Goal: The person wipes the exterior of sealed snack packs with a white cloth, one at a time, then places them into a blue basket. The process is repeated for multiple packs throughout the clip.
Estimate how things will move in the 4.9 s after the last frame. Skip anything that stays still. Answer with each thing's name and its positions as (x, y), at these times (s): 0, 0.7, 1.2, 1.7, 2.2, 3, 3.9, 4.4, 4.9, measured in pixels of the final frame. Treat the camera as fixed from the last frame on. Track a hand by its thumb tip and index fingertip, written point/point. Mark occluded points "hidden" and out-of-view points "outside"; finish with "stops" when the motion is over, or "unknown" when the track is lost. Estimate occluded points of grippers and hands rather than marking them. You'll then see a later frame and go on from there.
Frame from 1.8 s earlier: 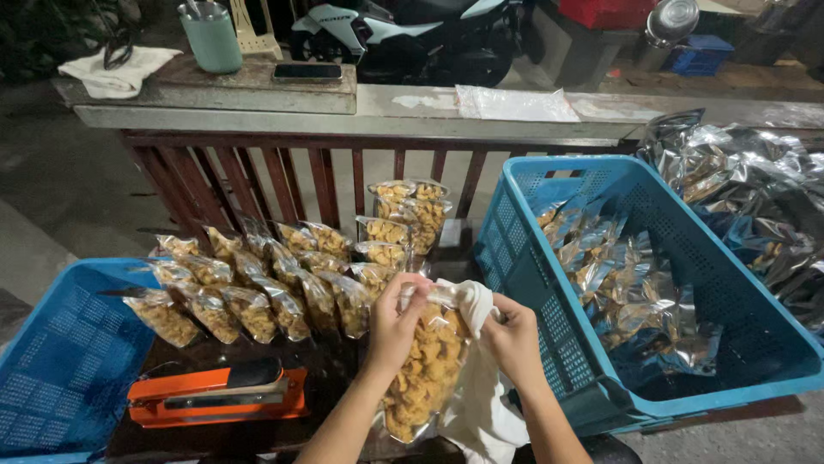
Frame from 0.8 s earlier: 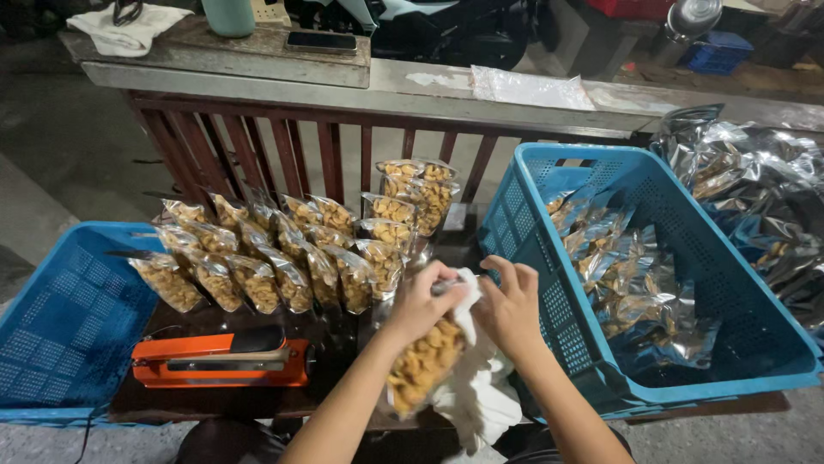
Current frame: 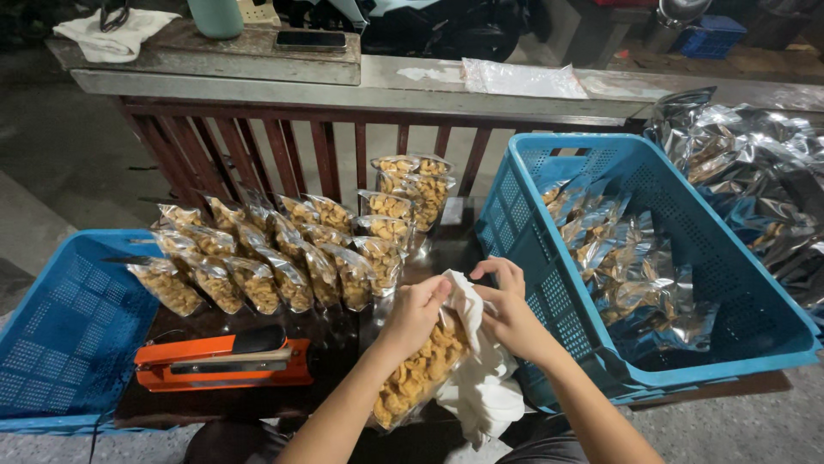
white wiping cloth: (482, 367) (477, 371) (482, 363) (493, 349) (485, 362) (487, 376) (482, 370) (482, 371) (472, 347)
clear foil snack pack: (420, 365) (404, 355) (410, 347) (426, 339) (442, 340) (442, 353) (458, 329) (458, 327) (437, 297)
left hand: (450, 283)/(451, 286) (422, 267)/(429, 279) (427, 273)/(440, 293) (433, 263)/(445, 274) (458, 295)/(457, 281) (460, 307)/(452, 299) (439, 300)/(430, 295) (423, 289)/(417, 287) (443, 283)/(422, 252)
right hand: (470, 314)/(457, 292) (485, 326)/(473, 307) (472, 316)/(466, 300) (519, 293)/(509, 278) (488, 301)/(482, 287) (475, 314)/(470, 297) (491, 293)/(487, 277) (497, 290)/(495, 277) (475, 299)/(465, 283)

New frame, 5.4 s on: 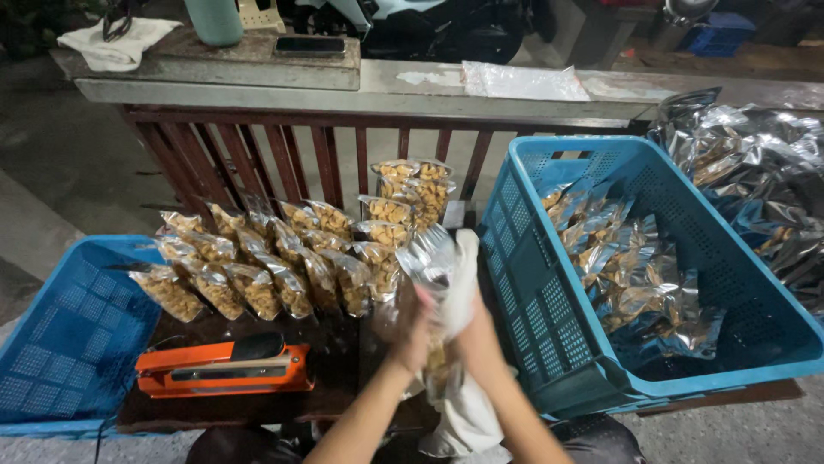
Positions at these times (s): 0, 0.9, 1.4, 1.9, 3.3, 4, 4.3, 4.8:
white wiping cloth: (463, 361) (464, 340) (459, 383) (429, 350) (466, 379) (447, 326) (450, 325) (484, 309)
clear foil snack pack: (434, 303) (449, 308) (414, 295) (420, 280) (459, 291) (428, 228) stops
left hand: (425, 296)/(441, 269) (470, 324)/(445, 269) (370, 265)/(395, 264) (392, 281)/(422, 277) (462, 256)/(456, 246) (431, 209)/(434, 209) (430, 204)/(435, 191) (518, 206)/(506, 209)
right hand: (443, 308)/(463, 267) (461, 314)/(471, 274) (471, 342)/(454, 329) (414, 352)/(411, 318) (499, 327)/(494, 317) (457, 233)/(452, 234) (457, 231)/(450, 229) (509, 288)/(476, 284)

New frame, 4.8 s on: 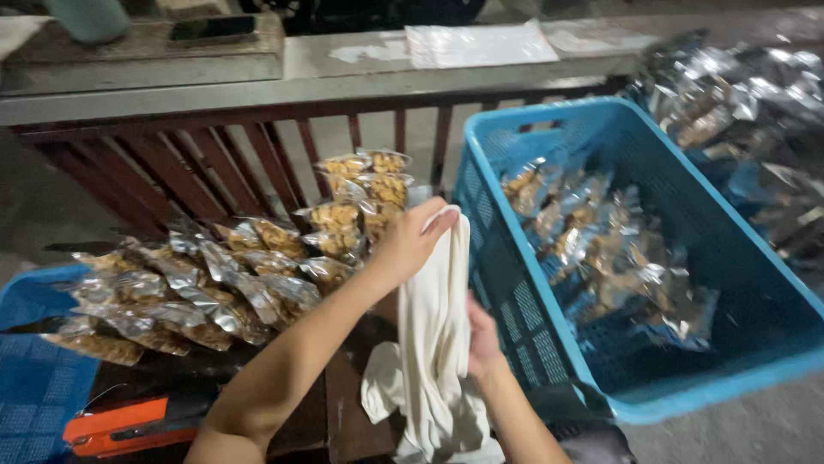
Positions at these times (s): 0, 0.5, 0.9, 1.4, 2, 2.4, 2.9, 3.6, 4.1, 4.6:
white wiping cloth: (434, 335) (571, 342) (632, 351) (596, 329) (418, 383) (425, 383) (397, 384) (411, 384) (424, 374) (429, 376)
clear foil snack pack: hidden hidden (623, 273) (532, 203) (336, 376) (353, 380) (334, 402) (349, 398) (367, 395) (371, 404)
left hand: (457, 218)/(446, 219) (633, 255)/(626, 250) (626, 278)/(623, 275) (450, 180)/(465, 152) (341, 309)/(337, 304) (348, 313)/(333, 300) (366, 314)/(366, 291) (373, 334)/(372, 317) (388, 329)/(389, 323) (378, 336)/(384, 325)
right hand: (466, 301)/(430, 299) (701, 303)/(675, 271) (756, 354)/(734, 325) (712, 321)/(654, 270) (410, 316)/(401, 311) (422, 313)/(415, 305) (390, 347)/(389, 304) (396, 330)/(421, 293) (418, 320)/(429, 293) (416, 320)/(429, 296)

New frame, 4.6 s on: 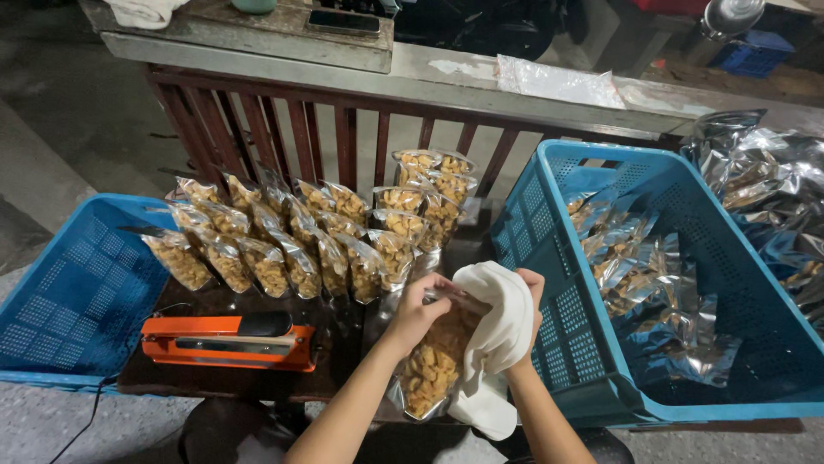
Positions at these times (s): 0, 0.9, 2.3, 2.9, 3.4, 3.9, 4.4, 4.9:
white wiping cloth: (492, 342) (465, 361) (474, 376) (479, 373) (481, 379) (488, 368) (474, 334) (484, 336)
clear foil snack pack: (434, 357) (412, 368) (421, 342) (427, 371) (423, 343) (451, 332) (454, 339) (464, 341)
left hand: (447, 302)/(452, 295) (451, 299)/(458, 303) (440, 291)/(435, 296) (452, 317)/(462, 304) (426, 282)/(430, 282) (453, 299)/(429, 276) (442, 333)/(446, 296) (463, 323)/(452, 288)
right hand: (489, 292)/(504, 274) (471, 326)/(461, 305) (488, 363)/(483, 334) (476, 344)/(476, 317) (487, 347)/(488, 324) (503, 303)/(493, 285) (457, 292)/(455, 275) (459, 306)/(465, 287)

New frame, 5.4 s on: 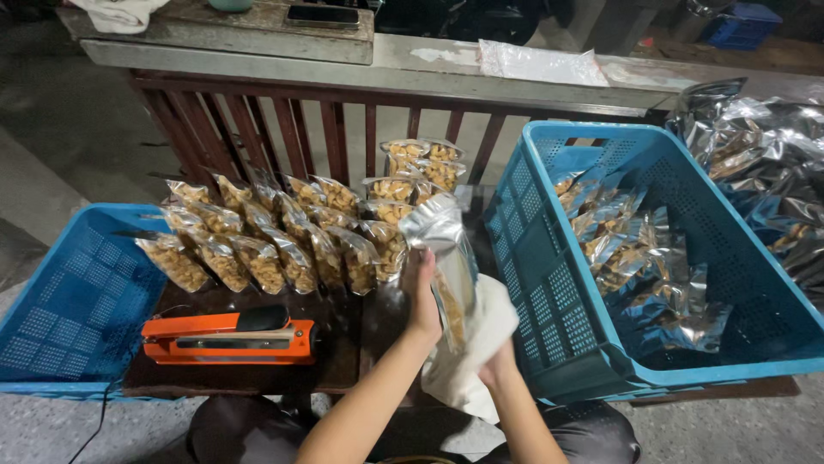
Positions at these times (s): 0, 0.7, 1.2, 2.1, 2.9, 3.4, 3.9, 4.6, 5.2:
white wiping cloth: (474, 351) (481, 342) (468, 334) (455, 336) (448, 320) (525, 297) (592, 233) (620, 254) (604, 226)
clear foil snack pack: (444, 268) (460, 266) (461, 273) (475, 235) (444, 224) stops
left hand: (429, 257)/(437, 241) (447, 246)/(433, 227) (474, 281)/(462, 250) (478, 210)/(477, 196) (441, 218)/(447, 193) (529, 233)/(523, 228) (641, 137)/(655, 123) (615, 237)/(606, 236) (653, 64)/(661, 59)
right hand: (486, 309)/(473, 295) (482, 327)/(481, 316) (455, 286)/(473, 244) (466, 290)/(472, 272) (460, 245)/(468, 233) (545, 246)/(562, 203) (647, 179)/(605, 182) (711, 155)/(713, 135) (713, 152)/(679, 138)

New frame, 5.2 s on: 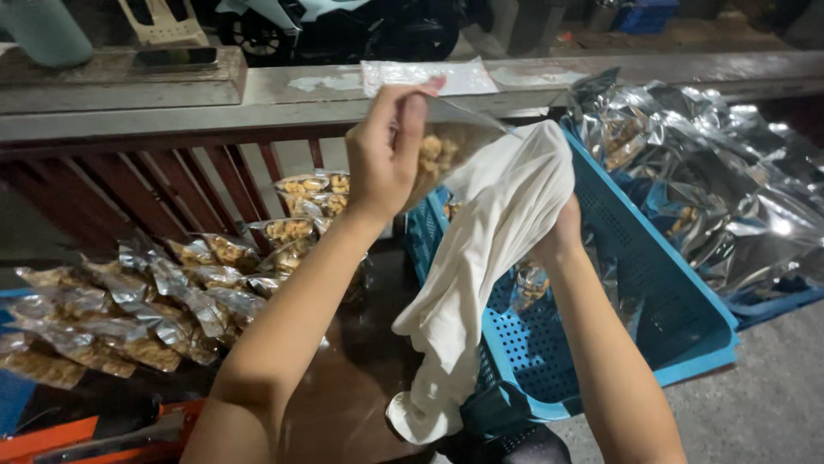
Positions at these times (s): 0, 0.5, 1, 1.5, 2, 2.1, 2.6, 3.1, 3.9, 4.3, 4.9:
white wiping cloth: (474, 258) (431, 311) (421, 314) (421, 321) (410, 318) (413, 324) (398, 349) (400, 344) (394, 358) (392, 360) (392, 365)
clear foil snack pack: (444, 152) (384, 266) (386, 268) (390, 282) (377, 303) (397, 302) (354, 344) (370, 343) (343, 362) (328, 348) (353, 351)
left hand: (418, 104)/(429, 95) (391, 185)/(410, 154) (368, 190)/(372, 157) (398, 209)/(390, 201) (408, 227)/(401, 213) (404, 231)/(413, 221) (390, 266)/(402, 245) (378, 263)/(383, 257) (368, 277)/(375, 269) (323, 261)/(330, 262) (368, 286)/(373, 284)
right hand: (558, 170)/(529, 157) (451, 221)/(444, 213) (447, 224)/(439, 209) (439, 230)/(431, 214) (419, 250)/(429, 209) (420, 252)/(422, 218) (400, 286)/(389, 273) (406, 277)/(393, 264) (392, 301)/(378, 289) (405, 300)/(388, 283) (392, 303)/(386, 282)

